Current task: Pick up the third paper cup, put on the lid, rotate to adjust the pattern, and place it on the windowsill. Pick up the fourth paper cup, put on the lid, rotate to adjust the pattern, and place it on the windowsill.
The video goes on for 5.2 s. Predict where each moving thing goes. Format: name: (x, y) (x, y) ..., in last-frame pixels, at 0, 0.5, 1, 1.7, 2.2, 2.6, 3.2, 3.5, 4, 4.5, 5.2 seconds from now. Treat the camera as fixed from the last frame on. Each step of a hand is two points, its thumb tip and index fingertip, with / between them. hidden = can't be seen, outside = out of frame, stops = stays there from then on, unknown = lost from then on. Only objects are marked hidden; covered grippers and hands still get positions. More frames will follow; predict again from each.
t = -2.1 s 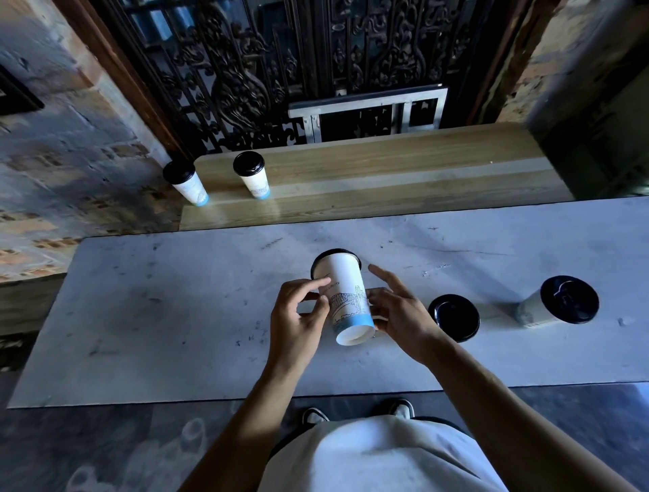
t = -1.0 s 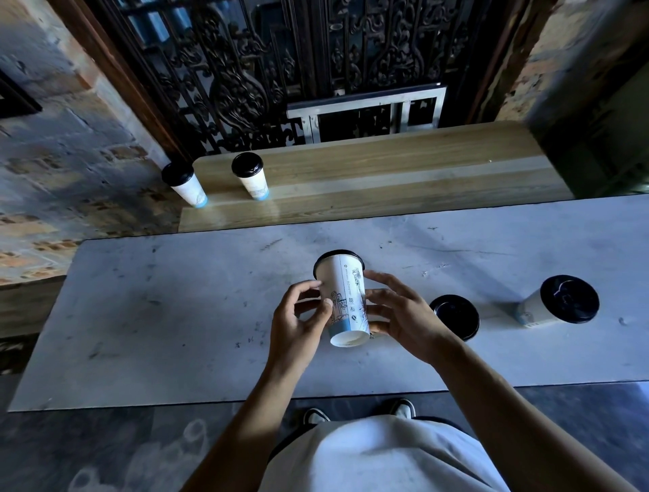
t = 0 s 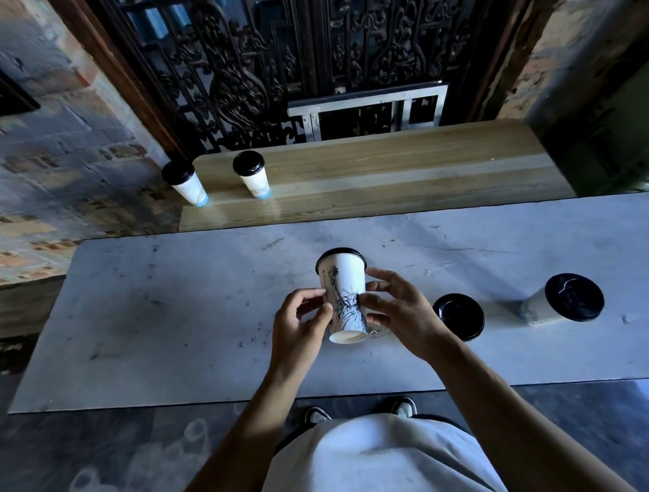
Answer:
white paper cup with black lid: (343, 293) (325, 286) (324, 240) (327, 165) stops
white paper cup with black lid: (455, 317) (455, 317) (455, 317) (455, 317) (455, 317) (455, 317) (454, 319) (452, 318) (478, 319) (481, 328) (490, 331)
left hand: (325, 306)/(324, 293) (311, 306)/(309, 286) (318, 267)/(308, 243) (322, 188)/(314, 171) (321, 195)/(310, 178) (319, 224)/(322, 214) (414, 342)/(417, 299) (447, 348)/(433, 317) (504, 336)/(468, 307) (508, 341)/(482, 319) (528, 344)/(500, 328)
right hand: (359, 299)/(362, 274) (339, 299)/(344, 289) (335, 267)/(342, 242) (332, 187)/(335, 160) (337, 192)/(345, 167) (387, 209)/(390, 192) (469, 332)/(469, 309) (482, 333)/(475, 308) (513, 288)/(494, 294) (503, 281)/(478, 272) (502, 282)/(472, 282)

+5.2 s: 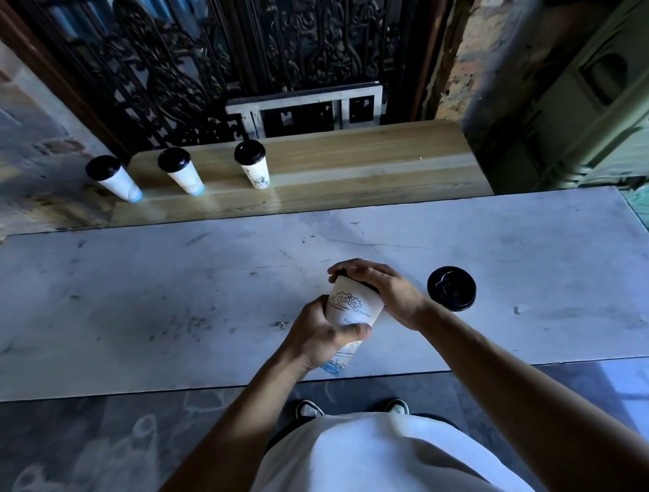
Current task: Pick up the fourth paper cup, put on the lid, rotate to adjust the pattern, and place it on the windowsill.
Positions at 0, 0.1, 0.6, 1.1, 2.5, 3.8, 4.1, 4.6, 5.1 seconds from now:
white paper cup with black lid: (348, 319) (348, 319) (345, 321) (346, 310) (345, 301) (344, 297) (346, 298) (343, 299) (339, 295)
left hand: (366, 329)/(356, 316) (366, 328)/(357, 315) (364, 329)/(360, 325) (356, 302)/(363, 316) (329, 283)/(325, 274) (332, 296)/(325, 277) (328, 304)/(325, 279) (323, 305)/(334, 282) (320, 301)/(316, 281)
right hand: (352, 272)/(333, 273) (352, 271)/(331, 273) (351, 270)/(332, 273) (372, 245)/(344, 251) (364, 273)/(343, 284) (367, 285)/(352, 274) (364, 291)/(345, 280) (352, 294)/(354, 268) (361, 300)/(361, 260)

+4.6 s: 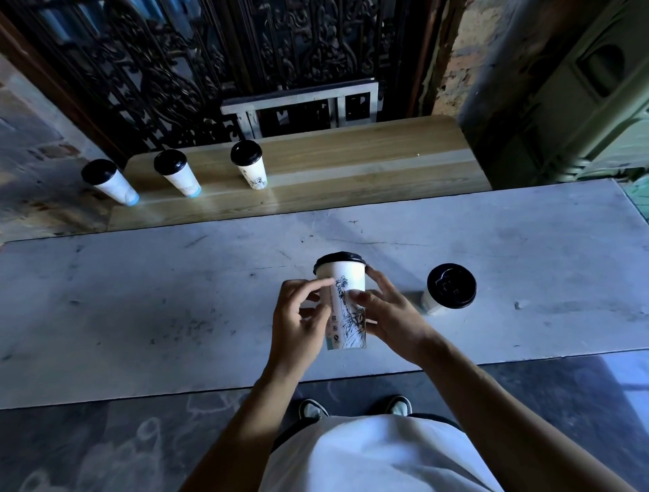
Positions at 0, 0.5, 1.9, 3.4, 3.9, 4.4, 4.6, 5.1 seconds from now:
white paper cup with black lid: (343, 299) (339, 295) (342, 292) (340, 292) (320, 288) (303, 211) (305, 173) (313, 157)
left hand: (322, 306)/(333, 283) (320, 302)/(316, 282) (313, 302)/(325, 283) (327, 305)/(321, 293) (311, 303)/(303, 288) (298, 224)/(290, 209) (304, 193)/(293, 174) (311, 177)/(304, 162)
right hand: (352, 294)/(354, 267) (361, 300)/(360, 260) (358, 298)/(348, 278) (354, 296)/(355, 276) (334, 305)/(338, 271) (311, 231)/(314, 212) (310, 194)/(314, 176) (317, 174)/(319, 149)

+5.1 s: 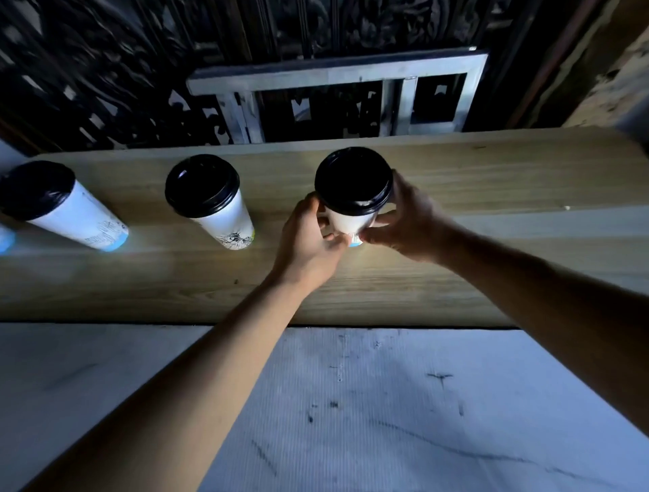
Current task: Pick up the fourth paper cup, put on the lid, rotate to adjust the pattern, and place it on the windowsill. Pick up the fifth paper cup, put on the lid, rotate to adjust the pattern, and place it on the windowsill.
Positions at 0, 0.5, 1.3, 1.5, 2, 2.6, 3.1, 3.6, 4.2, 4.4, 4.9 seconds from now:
left hand: (343, 238)/(332, 205) (351, 237)/(337, 206) (385, 385)/(372, 347) outside outside unknown
right hand: (358, 237)/(367, 181) (362, 234)/(370, 180) (544, 390)/(554, 283) outside outside unknown

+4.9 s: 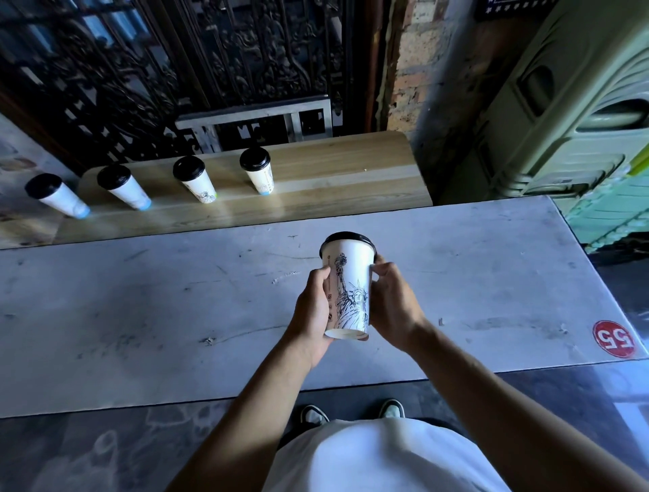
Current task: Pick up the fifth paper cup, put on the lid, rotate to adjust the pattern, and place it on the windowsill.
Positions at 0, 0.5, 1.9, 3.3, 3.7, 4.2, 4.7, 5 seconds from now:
white paper cup with black lid: (348, 285) (345, 302) (345, 295) (341, 295) (341, 285) (343, 284) (344, 279) (341, 279)
left hand: (331, 272)/(357, 284) (321, 287)/(329, 277) (318, 295)/(327, 287) (327, 295)/(323, 288) (318, 298)/(321, 274) (318, 304)/(325, 274) (331, 292)/(325, 279) (324, 300)/(324, 275)
right hand: (370, 269)/(350, 258) (363, 285)/(353, 276) (365, 290)/(355, 279) (364, 303)/(359, 277) (364, 291)/(362, 273) (358, 291)/(357, 278) (368, 284)/(364, 273) (361, 289)/(364, 272)

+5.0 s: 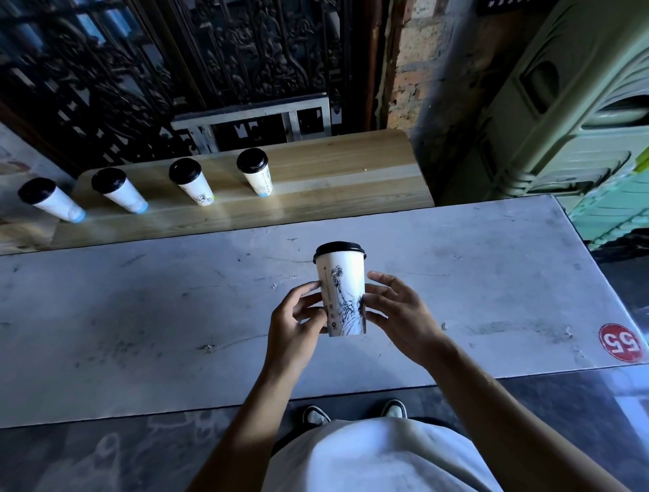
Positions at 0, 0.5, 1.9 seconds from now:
white paper cup with black lid: (342, 288) (328, 290) (330, 159)
left hand: (325, 310)/(325, 284) (311, 306)/(310, 289) (333, 182)/(321, 164)
right hand: (363, 298)/(366, 280) (348, 299)/(340, 288) (334, 180)/(336, 160)

